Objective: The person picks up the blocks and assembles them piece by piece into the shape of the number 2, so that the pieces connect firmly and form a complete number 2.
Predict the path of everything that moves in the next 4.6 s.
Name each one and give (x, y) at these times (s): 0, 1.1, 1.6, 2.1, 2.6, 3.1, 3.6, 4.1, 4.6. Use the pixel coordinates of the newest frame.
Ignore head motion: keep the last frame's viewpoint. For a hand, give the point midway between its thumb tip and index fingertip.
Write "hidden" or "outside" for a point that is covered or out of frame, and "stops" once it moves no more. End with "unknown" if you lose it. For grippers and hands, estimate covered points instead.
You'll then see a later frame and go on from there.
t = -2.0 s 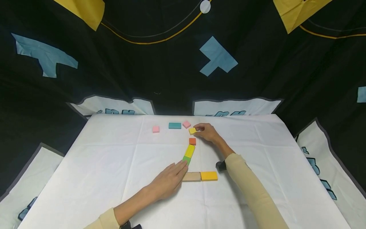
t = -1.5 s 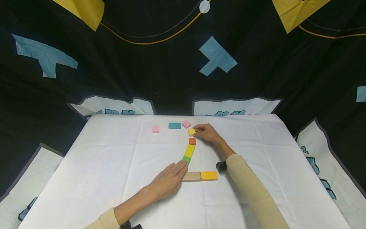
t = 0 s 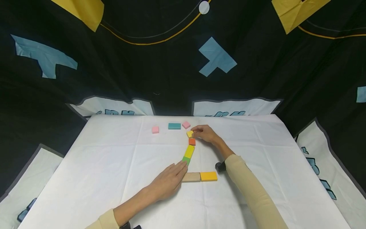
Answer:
right hand: (187, 132) (186, 133) (186, 133) (186, 133) (186, 132) (186, 127) (182, 125) stops

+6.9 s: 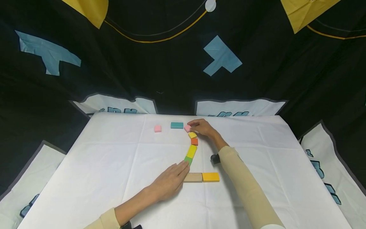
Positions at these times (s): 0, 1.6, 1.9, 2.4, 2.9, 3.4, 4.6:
right hand: (184, 127) (184, 128) (184, 128) (184, 127) (185, 126) (184, 133) (184, 135)

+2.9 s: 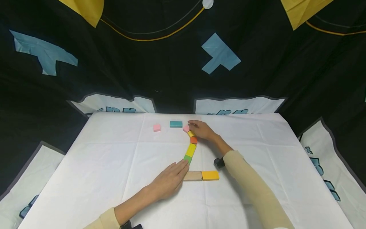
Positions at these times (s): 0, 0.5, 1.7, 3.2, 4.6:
right hand: (184, 125) (183, 132) (183, 134) unknown

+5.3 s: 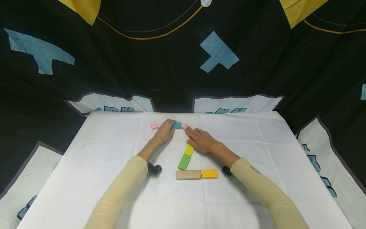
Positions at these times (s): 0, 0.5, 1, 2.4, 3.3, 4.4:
small pink square block: (154, 126) (154, 126) (154, 126) (154, 126) (161, 126) (166, 125)
left hand: (171, 125) (172, 125) (171, 124) (150, 124) (158, 124) (162, 124)

